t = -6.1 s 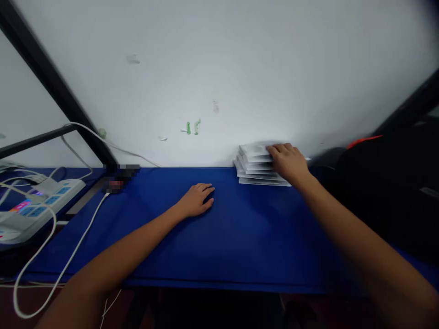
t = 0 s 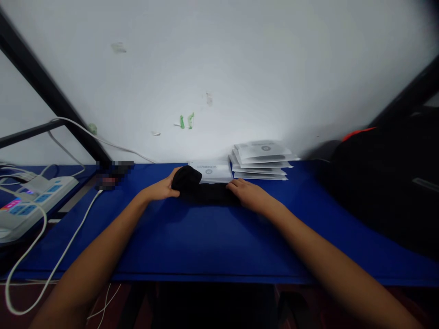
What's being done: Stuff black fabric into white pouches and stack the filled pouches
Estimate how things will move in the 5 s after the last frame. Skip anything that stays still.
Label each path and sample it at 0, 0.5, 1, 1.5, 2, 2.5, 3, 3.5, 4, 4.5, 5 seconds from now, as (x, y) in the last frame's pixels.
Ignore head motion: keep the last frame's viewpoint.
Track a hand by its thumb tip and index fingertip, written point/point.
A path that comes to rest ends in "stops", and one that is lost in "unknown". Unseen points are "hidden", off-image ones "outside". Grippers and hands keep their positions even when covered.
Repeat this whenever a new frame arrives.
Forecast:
white translucent pouch: (264, 149) (264, 149) (264, 149) (264, 149) (264, 149) (264, 149) (264, 149) (264, 149) (264, 149) (260, 150) (228, 168)
black fabric shorts: (206, 191) (205, 191) (209, 194) (209, 204) (210, 201) (210, 200) (210, 200) (214, 217) (216, 226) stops
left hand: (179, 194)/(188, 169) (174, 186)/(180, 162) (192, 198)/(198, 187) (190, 189)/(186, 193) (196, 198)/(192, 200) (198, 203)/(193, 197) (196, 201)/(192, 202) (196, 214)/(195, 216) (209, 230)/(214, 198) (210, 241)/(218, 204) (214, 208)/(204, 188)
right hand: (241, 194)/(227, 193) (234, 197)/(227, 192) (230, 203)/(230, 193) (236, 190)/(237, 189) (228, 191)/(229, 192) (228, 194)/(231, 193) (228, 203)/(229, 199) (234, 212)/(234, 209) (267, 168)/(259, 154) (265, 161)/(258, 149) (235, 176)/(226, 168)

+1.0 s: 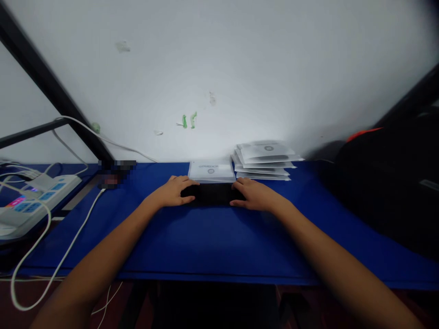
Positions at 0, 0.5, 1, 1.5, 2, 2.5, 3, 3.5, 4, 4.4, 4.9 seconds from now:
white translucent pouch: (268, 149) (268, 149) (268, 149) (268, 149) (268, 149) (268, 149) (268, 149) (262, 150) (231, 168) (211, 186) (209, 182)
black fabric shorts: (211, 194) (211, 204) (212, 201) (212, 200) (212, 200) (216, 217) (220, 227) stops
left hand: (194, 197)/(199, 186) (192, 189)/(187, 193) (198, 198)/(194, 199) (200, 202)/(195, 197) (197, 200)/(194, 201) (198, 214)/(197, 216) (210, 230)/(215, 198) (212, 241)/(220, 204) (216, 208)/(206, 188) (200, 192)/(204, 197) (203, 190)/(205, 189)
right hand: (232, 203)/(232, 193) (238, 190)/(239, 189) (230, 191)/(231, 192) (230, 194)/(233, 193) (230, 203)/(231, 199) (236, 212)/(236, 209) (269, 168)/(261, 154) (267, 161)/(260, 149) (238, 176)/(228, 168) (225, 192)/(218, 186) (233, 193)/(224, 194)

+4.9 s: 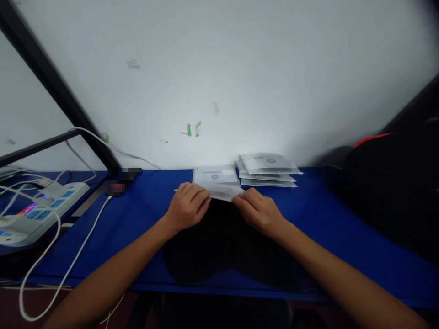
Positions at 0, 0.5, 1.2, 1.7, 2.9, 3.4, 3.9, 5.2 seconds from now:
white translucent pouch: (216, 191) (209, 196) (222, 181) (217, 191) (224, 186) (217, 176) stops
black fabric shorts: hidden hidden (220, 182) (215, 195) (221, 211) (224, 210) (221, 210) (224, 199)
left hand: (209, 197)/(210, 196) (221, 213)/(221, 215) (195, 183)/(190, 177) (202, 188)/(197, 192) (203, 190)/(210, 183) (204, 181)/(200, 180) (217, 181)/(218, 172) (231, 204)/(234, 185)
right hand: (239, 201)/(230, 202) (232, 214)/(225, 217) (253, 188)/(249, 187) (238, 205)/(229, 202) (236, 224)/(223, 217) (238, 222)/(223, 214) (239, 218)/(220, 212) (242, 205)/(226, 197)

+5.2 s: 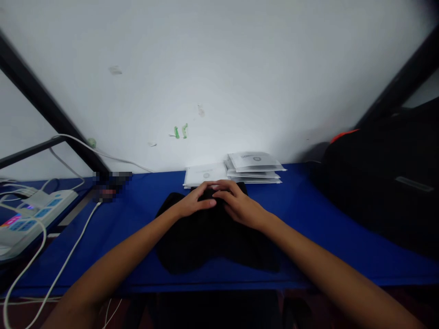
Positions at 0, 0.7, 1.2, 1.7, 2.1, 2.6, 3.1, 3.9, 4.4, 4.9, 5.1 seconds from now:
black fabric shorts: (211, 198) (204, 204) (200, 203) (204, 209) (206, 207) (206, 206) (213, 208) (212, 213) (210, 227) (205, 231) (205, 231)
left hand: (218, 203)/(221, 184) (198, 219)/(197, 196) (178, 199)/(175, 193) (169, 223)/(176, 205) (178, 211)/(180, 200) (173, 195)/(172, 196) (197, 206)/(199, 205) (190, 211)/(191, 206) (187, 280)/(192, 260) (197, 228)/(199, 218) (206, 231)/(214, 211)
right hand: (228, 203)/(212, 196) (243, 203)/(226, 205) (254, 195)/(240, 197) (248, 195)/(241, 198) (243, 220)/(225, 192) (245, 202)/(231, 192) (238, 188)/(236, 186) (239, 204)/(238, 205) (264, 267)/(256, 258) (260, 179)/(253, 172) (264, 171)/(255, 160)

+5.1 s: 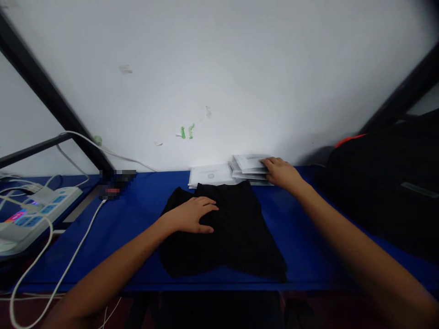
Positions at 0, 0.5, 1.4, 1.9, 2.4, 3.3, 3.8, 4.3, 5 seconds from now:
white translucent pouch: (258, 163) (245, 163) (214, 195) (203, 200) (218, 188) (216, 197) (215, 197) (211, 177) (212, 173)
black fabric shorts: hidden hidden hidden hidden (217, 187) (217, 214) (217, 217) (226, 221) (224, 218)
left hand: (212, 231)/(220, 211) (220, 231)/(221, 205) (198, 196)/(201, 193) (213, 216)/(216, 218) (186, 185)/(186, 182) (207, 209)/(206, 214) (191, 202)/(209, 190) (188, 170)/(198, 161) (209, 182)/(211, 175)
right hand: (269, 173)/(261, 162) (254, 172)/(247, 161) (237, 202)/(227, 196) (226, 219)/(222, 218) (254, 190)/(241, 188) (228, 214)/(211, 200) (231, 236)/(216, 228) (240, 234)/(227, 225) (241, 223)/(217, 217)

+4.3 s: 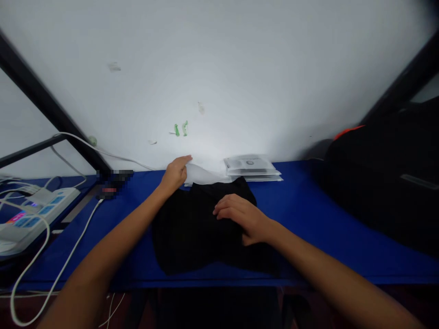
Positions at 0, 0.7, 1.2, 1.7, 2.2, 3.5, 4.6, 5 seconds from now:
black fabric shorts: (217, 218) (216, 216) (209, 212) (213, 210) (207, 209) (211, 215) (213, 234) (213, 234)
left hand: (182, 168)/(192, 159) (205, 180)/(206, 172) (210, 217)/(213, 196) (188, 220)/(190, 203) (171, 198)/(172, 181) (193, 216)/(192, 209) (196, 226)/(198, 217) (204, 274)/(208, 220)
right hand: (231, 231)/(217, 223) (234, 219)/(209, 215) (236, 213)/(214, 211) (260, 212)/(242, 213) (254, 227)/(241, 213) (235, 216)/(234, 210) (254, 183)/(250, 178) (254, 167)/(251, 166)

